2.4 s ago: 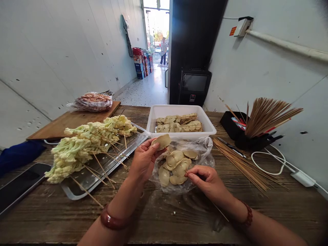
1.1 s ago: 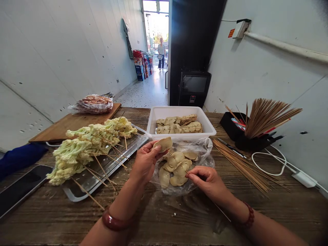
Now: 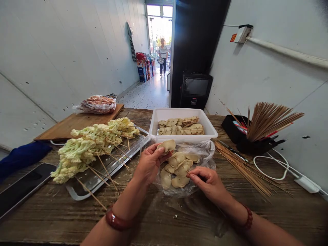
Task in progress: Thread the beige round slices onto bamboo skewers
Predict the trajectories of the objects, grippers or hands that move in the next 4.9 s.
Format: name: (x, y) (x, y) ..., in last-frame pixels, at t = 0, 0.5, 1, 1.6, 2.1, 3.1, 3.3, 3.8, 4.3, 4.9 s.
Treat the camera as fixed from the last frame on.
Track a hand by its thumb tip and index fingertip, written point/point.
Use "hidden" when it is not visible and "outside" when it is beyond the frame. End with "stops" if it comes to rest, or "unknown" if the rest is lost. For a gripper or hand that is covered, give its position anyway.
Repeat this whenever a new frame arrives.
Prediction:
left hand: (167, 147)/(166, 145) (167, 148)/(167, 146) (170, 150)/(169, 147) (169, 148)/(167, 146) (171, 149)/(169, 148) (174, 153)/(172, 152) (173, 153)/(171, 153) (173, 155)/(174, 155) (166, 144)/(173, 146) (170, 147)/(170, 145)

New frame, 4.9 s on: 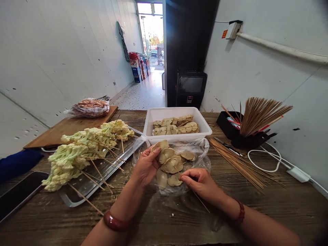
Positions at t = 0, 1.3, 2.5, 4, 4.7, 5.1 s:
bamboo skewer with beige slices: (177, 172) (178, 169) (180, 168) (178, 170) (191, 153) (193, 153)
beige round slice: (161, 147) (163, 144) (165, 143) (166, 147) (179, 132) (181, 132)
left hand: (164, 147)/(164, 145) (164, 147)/(171, 146) (176, 155)/(178, 155) (165, 147)/(166, 146) (166, 148)/(166, 148) (164, 153)/(166, 153)
right hand: (181, 177)/(180, 184) (182, 173)/(182, 181) (182, 172)/(183, 181) (181, 175)/(182, 184) (196, 161)/(191, 165) (200, 159)/(195, 165)

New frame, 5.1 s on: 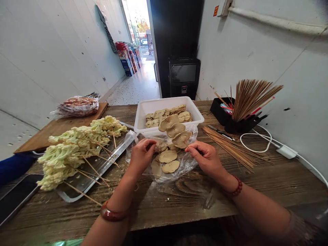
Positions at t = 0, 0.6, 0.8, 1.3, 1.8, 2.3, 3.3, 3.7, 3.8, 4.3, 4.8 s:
bamboo skewer with beige slices: (183, 143) (180, 145) (179, 145) (180, 144) (180, 144) (180, 144) (175, 157) (175, 157) (176, 157) (181, 146) (182, 145)
beige round slice: (169, 123) (166, 128) (165, 129) (166, 127) (166, 127) (166, 126) (158, 145) (158, 144) (158, 145) hidden hidden
beige round slice: (168, 156) (168, 156) (168, 156) (168, 156) (170, 156) (157, 147) (141, 139) (141, 139) (143, 140) (163, 130) (165, 129)
left hand: (156, 145)/(158, 145) (166, 155)/(167, 154) (167, 154)/(169, 155) (170, 168)/(168, 165) (169, 171)/(167, 172) (157, 144)/(154, 146) (142, 139)/(142, 135) (144, 140)/(143, 136) (145, 140)/(143, 136) (177, 170)/(177, 173) (165, 155)/(167, 154)
right hand: (189, 148)/(185, 153) (186, 150)/(183, 157) (185, 150)/(182, 157) (186, 150)/(183, 156) (185, 148)/(183, 155) (185, 148)/(183, 156) (182, 160)/(183, 169) (182, 160)/(183, 169) (183, 160)/(183, 168) (189, 151)/(187, 158) (190, 151)/(188, 157)

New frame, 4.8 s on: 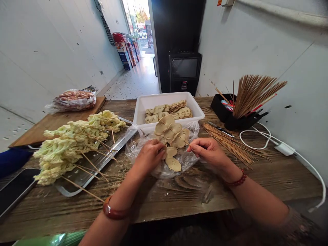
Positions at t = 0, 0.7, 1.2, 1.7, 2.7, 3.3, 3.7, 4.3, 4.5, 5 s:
bamboo skewer with beige slices: (182, 141) (183, 140) (184, 139) (178, 149) (179, 151) (184, 142) stops
beige round slice: (165, 124) (166, 125) (167, 122) (158, 136) hidden hidden hidden hidden hidden hidden
beige round slice: hidden (164, 149) (162, 143) (147, 134) (158, 138) (164, 128) (164, 127) (165, 126) stops
left hand: (165, 151)/(166, 150) (165, 145)/(164, 144) (162, 145)/(161, 138) (146, 135)/(144, 131) (155, 140)/(151, 134) (164, 149)/(165, 150) (164, 151)/(162, 150) (164, 152)/(159, 150) (162, 150)/(159, 150) (162, 148)/(161, 150)
right hand: (190, 146)/(188, 153) (190, 146)/(187, 153) (190, 145)/(188, 151) (185, 154)/(185, 162) (186, 153)/(186, 161) (190, 147)/(189, 154) (190, 146)/(189, 153) stops

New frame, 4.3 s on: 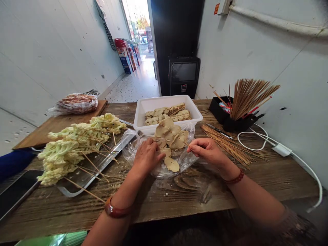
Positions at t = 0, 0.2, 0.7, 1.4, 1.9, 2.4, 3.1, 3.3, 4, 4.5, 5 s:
bamboo skewer with beige slices: (182, 142) (183, 143) (183, 141) (174, 152) (172, 154) stops
beige round slice: (164, 128) (164, 128) (165, 127) (156, 138) (155, 143) (155, 143) hidden hidden hidden hidden hidden
beige round slice: (160, 143) (160, 143) (161, 144) (142, 136) (142, 136) (142, 136) (145, 136) stops
left hand: (163, 154)/(158, 151) (162, 152)/(159, 151) (161, 150)/(161, 151) (140, 136)/(138, 132) (141, 135)/(139, 133) (140, 135)/(138, 133) (145, 136)/(142, 132) (144, 136)/(142, 133) (143, 137)/(142, 134) stops
right hand: (189, 147)/(188, 153) (189, 147)/(188, 153) (189, 145)/(188, 152) (182, 155)/(182, 163) (178, 159)/(179, 167) stops

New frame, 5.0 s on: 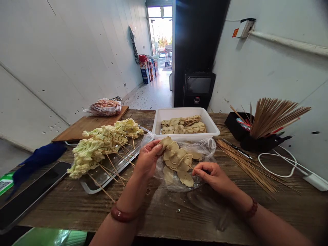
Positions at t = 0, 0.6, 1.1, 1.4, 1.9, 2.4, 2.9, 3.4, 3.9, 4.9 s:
bamboo skewer with beige slices: (188, 164) (188, 164) (188, 164) (188, 164) (187, 164) (186, 165) (185, 165) (183, 165) (183, 165) (184, 158)
beige round slice: (166, 143) (165, 143) (165, 144) (166, 144) (167, 143) (167, 144) (166, 144) (162, 143) (164, 143) (168, 132)
left hand: (164, 145)/(163, 142) (164, 145)/(162, 143) (163, 145)/(161, 143) (165, 146)/(163, 144) (166, 145)/(164, 143) (165, 144)/(165, 140) (167, 144)/(169, 143) (167, 145)/(166, 142) (169, 146)/(168, 144) (183, 152)/(184, 151)
right hand: (194, 170)/(194, 178) (194, 169)/(193, 177) (194, 170)/(194, 178) (194, 170)/(193, 178) (193, 170)/(193, 178) (192, 169)/(191, 177) (192, 170)/(190, 178) (190, 172)/(190, 180) (190, 173)/(191, 181) (190, 165)/(188, 173)

